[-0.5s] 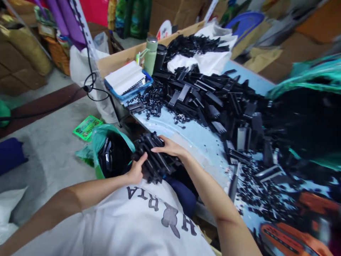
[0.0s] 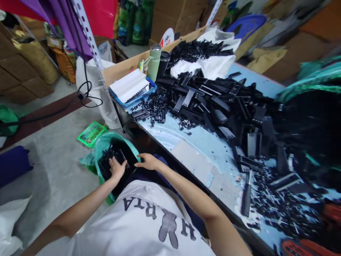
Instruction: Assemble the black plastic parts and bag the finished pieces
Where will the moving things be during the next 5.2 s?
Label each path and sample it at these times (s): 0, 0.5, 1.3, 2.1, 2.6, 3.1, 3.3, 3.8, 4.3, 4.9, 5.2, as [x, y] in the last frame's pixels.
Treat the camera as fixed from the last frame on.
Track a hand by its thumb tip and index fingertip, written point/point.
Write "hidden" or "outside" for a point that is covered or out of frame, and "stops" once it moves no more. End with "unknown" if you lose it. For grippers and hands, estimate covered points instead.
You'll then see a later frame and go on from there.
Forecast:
black plastic plate: hidden hidden [211, 145] [217, 168] [220, 170] [229, 167] [235, 162] [236, 159] [234, 158] [244, 162] [239, 157]
short black plastic link: hidden [162, 117] [190, 145] [211, 155] [221, 157] [218, 160] [225, 156] [229, 155] [229, 153] [227, 156] [226, 153]
right hand: [134, 167]/[135, 157] [171, 163]/[168, 158] [209, 147]/[213, 139] [216, 161]/[212, 151] [229, 164]/[223, 155] [219, 169]/[225, 154] [226, 165]/[235, 153] [231, 160]/[244, 150] [230, 159]/[243, 147] [240, 163]/[248, 149] [237, 162]/[241, 149]

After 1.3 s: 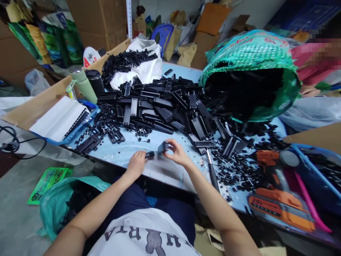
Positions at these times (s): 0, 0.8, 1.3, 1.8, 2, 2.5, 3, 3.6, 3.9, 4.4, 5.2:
black plastic plate: [164, 149] [178, 170] [180, 170] [183, 166] [185, 161] [183, 160] [181, 159] [189, 160] [185, 156] [185, 164] [184, 157]
short black plastic link: [150, 154] [169, 161] [176, 161] [175, 165] [178, 160] [180, 160] [179, 158] [179, 159] [178, 156] [182, 160] [181, 155]
left hand: [146, 159]/[148, 154] [165, 162]/[167, 154] [169, 160]/[172, 153] [170, 166]/[173, 158] [172, 163]/[175, 154] [174, 159]/[178, 150] [172, 152]/[176, 147] [173, 158]/[176, 162] [175, 158]/[175, 149] [175, 158]/[181, 152] [176, 156]/[180, 147]
right hand: [162, 152]/[163, 142] [172, 164]/[168, 153] [182, 162]/[177, 153] [175, 172]/[175, 154] [178, 166]/[180, 150] [178, 161]/[183, 147] [177, 160]/[182, 144] [185, 161]/[185, 144] [182, 161]/[181, 146] [183, 168]/[184, 151] [181, 163]/[182, 148]

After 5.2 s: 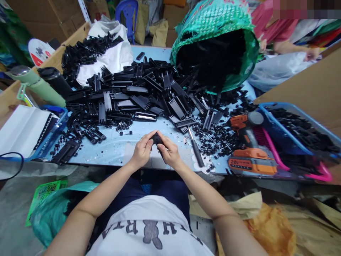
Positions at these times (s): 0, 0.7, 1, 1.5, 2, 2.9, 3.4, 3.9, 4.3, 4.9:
black plastic plate: [158, 141] [159, 145] [160, 147] [159, 153] [150, 150] [144, 153] [143, 153] stops
short black plastic link: [152, 139] hidden hidden hidden hidden [139, 163] stops
long black plastic strip: hidden hidden hidden hidden [179, 112] [176, 143] [166, 163] [166, 160] [165, 162] [161, 156]
left hand: [152, 141]/[156, 132] [151, 140]/[158, 134] [149, 139]/[152, 134] [151, 152]/[159, 148] [144, 152]/[148, 146] [165, 155]/[165, 146] [158, 155]/[160, 150] [161, 166]/[158, 150] [161, 168]/[158, 150] [158, 161]/[156, 149]
right hand: [158, 147]/[157, 132] [159, 149]/[160, 133] [156, 145]/[154, 133] [200, 108]/[203, 101] [183, 119]/[182, 111] [171, 146]/[168, 146] [168, 167]/[172, 164] [166, 165]/[171, 162] [167, 165]/[171, 162] [164, 159]/[168, 155]

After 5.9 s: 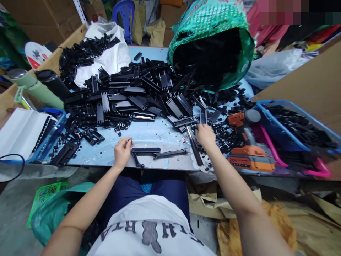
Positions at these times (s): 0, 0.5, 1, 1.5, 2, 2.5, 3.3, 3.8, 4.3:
black plastic plate: [146, 150] [146, 150] [146, 151] [142, 151] [140, 153] [142, 153] [154, 152] [150, 154] [152, 200]
long black plastic strip: [170, 153] [170, 153] [164, 154] [170, 154] [170, 154] [170, 154] [174, 151] [163, 158] [169, 200]
left hand: [129, 140]/[132, 138] [133, 150]/[137, 146] [158, 159]/[157, 147] [144, 160]/[140, 158] [140, 158]/[138, 163] [137, 153]/[139, 155] [150, 154]/[153, 146] [148, 148]/[142, 152] [139, 187]/[149, 196]
right hand: [195, 130]/[195, 128] [184, 130]/[183, 128] [161, 149]/[157, 148] [149, 157]/[144, 148] [137, 155]/[131, 147] [139, 160]/[137, 153] [152, 160]/[157, 151] [166, 164]/[174, 157] [177, 207]/[168, 193]

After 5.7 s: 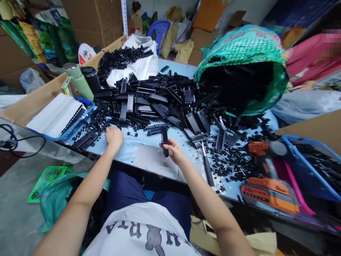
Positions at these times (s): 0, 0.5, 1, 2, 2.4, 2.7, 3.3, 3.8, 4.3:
black plastic plate: [165, 142] [172, 156] [169, 151] [168, 147] [166, 158] [161, 158] [160, 153] [156, 157] [162, 158]
short black plastic link: [111, 129] [156, 153] [158, 150] [162, 143] hidden hidden hidden hidden [154, 164]
long black plastic strip: hidden hidden hidden hidden hidden [227, 120] [182, 160] [175, 169] [179, 167]
left hand: [120, 131]/[117, 130] [151, 152]/[159, 149] unknown
right hand: [164, 145]/[164, 138] [173, 160]/[176, 151] [170, 149]/[166, 140] [167, 153]/[169, 140] [214, 124]/[218, 119] [225, 121]/[224, 119] [183, 165]/[182, 159] [178, 171]/[180, 168] [180, 169]/[182, 166]

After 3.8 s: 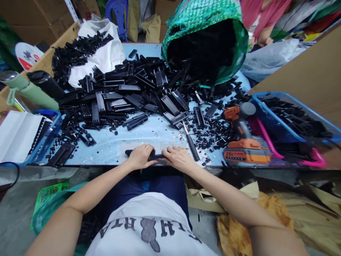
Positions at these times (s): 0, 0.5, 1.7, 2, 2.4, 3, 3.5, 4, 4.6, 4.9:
black plastic plate: [140, 151] [145, 151] [144, 149] [144, 149] [148, 148] [163, 197] [143, 142] [138, 131] stops
long black plastic strip: [160, 157] [163, 154] [161, 153] [157, 153] [161, 150] hidden hidden hidden hidden hidden
left hand: [157, 162]/[154, 149] [135, 140]/[133, 134] [132, 149]/[134, 146] [132, 150]/[135, 145] [148, 155]/[147, 145] [149, 160]/[153, 155] [141, 146]/[144, 141] unknown
right hand: [162, 159]/[165, 155] [163, 156]/[166, 152] [159, 145]/[159, 145] [158, 147]/[154, 148] [161, 155]/[166, 147] [138, 169]/[137, 163] [140, 122]/[141, 120] [135, 110]/[139, 104] stops

